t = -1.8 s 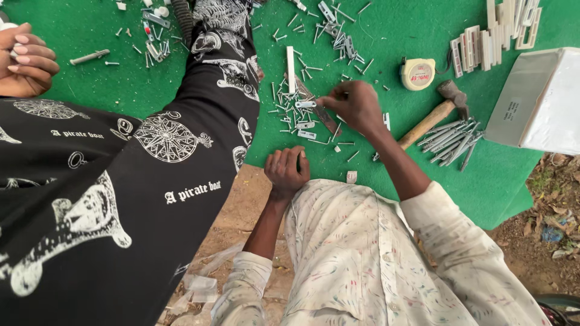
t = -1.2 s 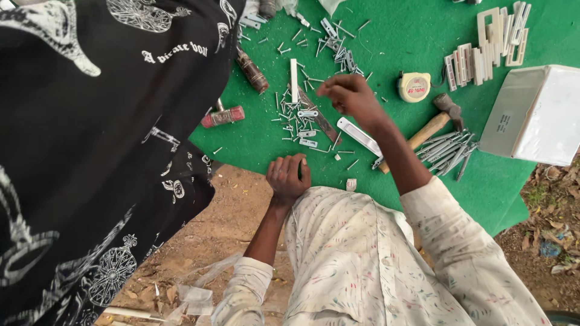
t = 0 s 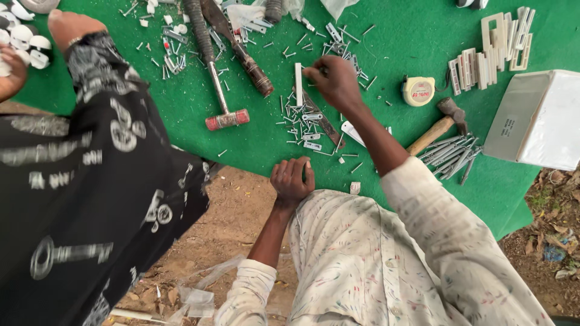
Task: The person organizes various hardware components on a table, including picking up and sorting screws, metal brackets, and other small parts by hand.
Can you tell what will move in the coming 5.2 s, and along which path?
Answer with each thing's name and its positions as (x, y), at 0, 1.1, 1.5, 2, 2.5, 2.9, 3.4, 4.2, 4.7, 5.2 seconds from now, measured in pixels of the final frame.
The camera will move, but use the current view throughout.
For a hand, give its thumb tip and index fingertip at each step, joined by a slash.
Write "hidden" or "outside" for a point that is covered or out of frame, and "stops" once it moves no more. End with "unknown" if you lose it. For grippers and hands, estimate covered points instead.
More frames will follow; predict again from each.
left hand: (307, 162)/(306, 158) (301, 166)/(300, 162) (300, 168)/(299, 164) (297, 165)/(297, 163) (303, 168)/(302, 163) (299, 162)/(300, 159) (296, 165)/(297, 162) (294, 165)/(294, 161) stops
right hand: (309, 68)/(317, 72) (295, 87)/(302, 85) (285, 80)/(298, 79) (315, 82)/(308, 99) (295, 81)/(298, 78) (364, 85)/(362, 99) (335, 91)/(331, 89) (319, 93)/(318, 90) (316, 111)/(310, 101) (314, 123)/(317, 108)

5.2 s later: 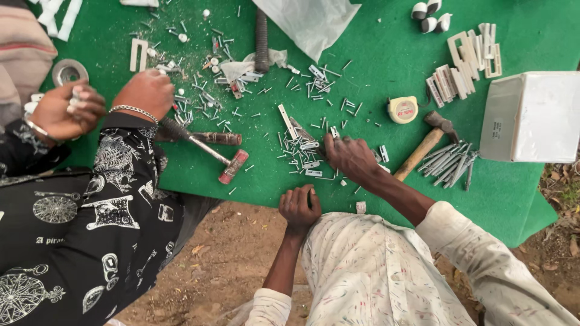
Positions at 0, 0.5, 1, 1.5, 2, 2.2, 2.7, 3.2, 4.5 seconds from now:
handful of small screws: hidden (403, 157) (405, 173) (420, 187) (421, 202) (416, 210) hidden hidden hidden
left hand: (310, 189)/(311, 186) (311, 185)/(310, 181) (303, 163)/(300, 171) (228, 58)/(224, 44) (326, 137)/(326, 131) (332, 151)/(333, 147) (334, 154)/(333, 146) (322, 142)/(318, 137) (338, 119)/(337, 103)
right hand: (330, 152)/(332, 138) (405, 137)/(401, 152) (406, 156)/(401, 160) (427, 162)/(415, 178) (432, 176)/(426, 195) (429, 183)/(422, 200) (437, 179)/(432, 194) (467, 160)/(458, 176) (429, 161)/(428, 181)

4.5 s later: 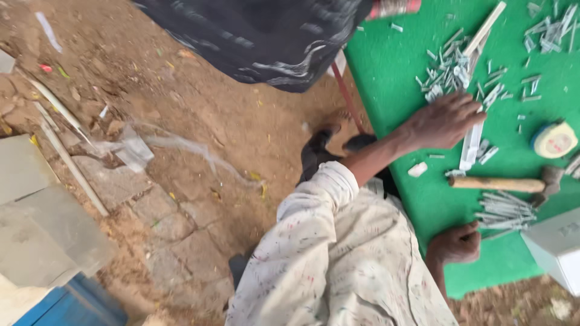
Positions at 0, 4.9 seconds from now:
left hand: (463, 130)/(475, 117) (310, 159)/(316, 149)

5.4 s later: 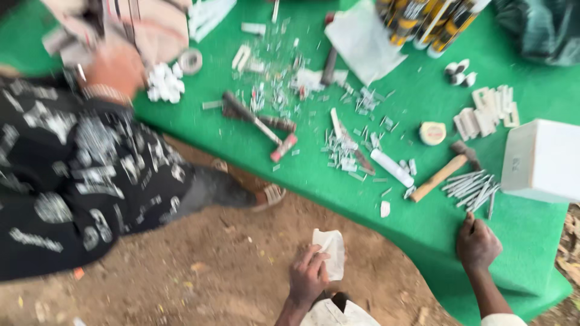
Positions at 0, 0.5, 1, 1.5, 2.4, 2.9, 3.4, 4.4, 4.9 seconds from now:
small clear plastic bag: (330, 254) (398, 160) (467, 132) (473, 125) (460, 19) stops
handful of small screws: hidden hidden (503, 150) (481, 138) (484, 142) (481, 91) (457, 82) (444, 95) (448, 124)
left hand: (321, 261)/(326, 255) (378, 173)/(386, 164) (442, 151)/(449, 134) (452, 149)/(457, 125) (445, 89)/(442, 91) (436, 89)/(465, 89) (440, 69)/(465, 62) (429, 76)/(458, 70) (453, 78)/(481, 83)
right hand: (469, 213)/(471, 232) (482, 207)/(483, 224) (508, 137)/(509, 146) (490, 128)/(489, 124) (490, 130)/(484, 137) (495, 70)/(478, 88) (527, 55)/(481, 60) (514, 77)/(484, 65) (453, 114)/(442, 104)

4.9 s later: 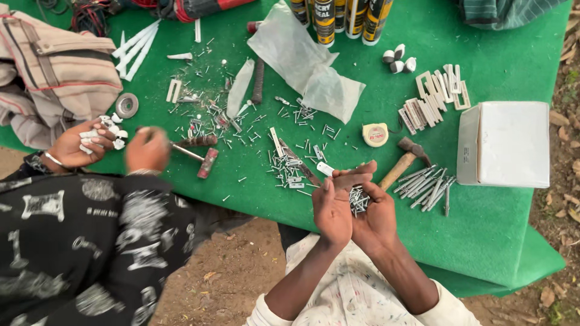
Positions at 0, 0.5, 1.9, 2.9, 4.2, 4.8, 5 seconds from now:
small clear plastic bag: (333, 95) (333, 95) (351, 120) (352, 153) (355, 84) (278, 110) (278, 110)
handful of small screws: (358, 200) (405, 205) (377, 199) (351, 174) hidden (258, 122) (258, 122)
left hand: (326, 181)/(365, 176) (325, 123)/(324, 120) (345, 139)/(339, 116) (359, 185)/(358, 180) (307, 171)/(302, 163) (243, 220)/(253, 219) (240, 224)/(250, 226)
right hand: (364, 182)/(347, 174) (401, 189)/(391, 189) (378, 167)/(365, 166) (379, 161)/(366, 150) (362, 86)/(369, 85) (299, 110)/(291, 101) (279, 140)/(272, 131)

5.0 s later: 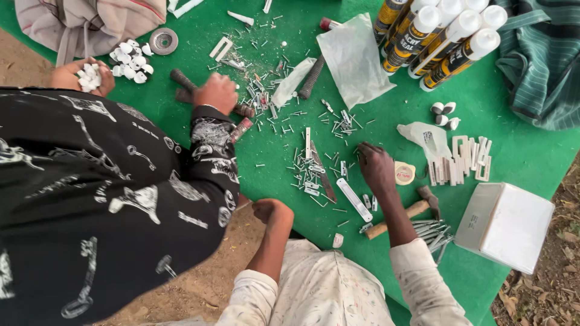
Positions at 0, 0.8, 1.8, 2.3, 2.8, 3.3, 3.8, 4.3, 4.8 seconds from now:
left hand: (252, 203)/(258, 209) (254, 204)/(261, 206) (255, 202)/(264, 202) (255, 201)/(262, 201) (253, 199)/(261, 200) (253, 199)/(263, 199) (253, 200)/(263, 201) (253, 201)/(262, 202) (252, 206)/(262, 206)
right hand: (359, 156)/(358, 144) (350, 131)/(346, 132) (354, 148)/(357, 140) (344, 159)/(343, 152) (331, 153)/(335, 149) (371, 140)/(366, 143) (346, 124)/(345, 118) (334, 128)/(337, 120) (334, 106)/(335, 108)

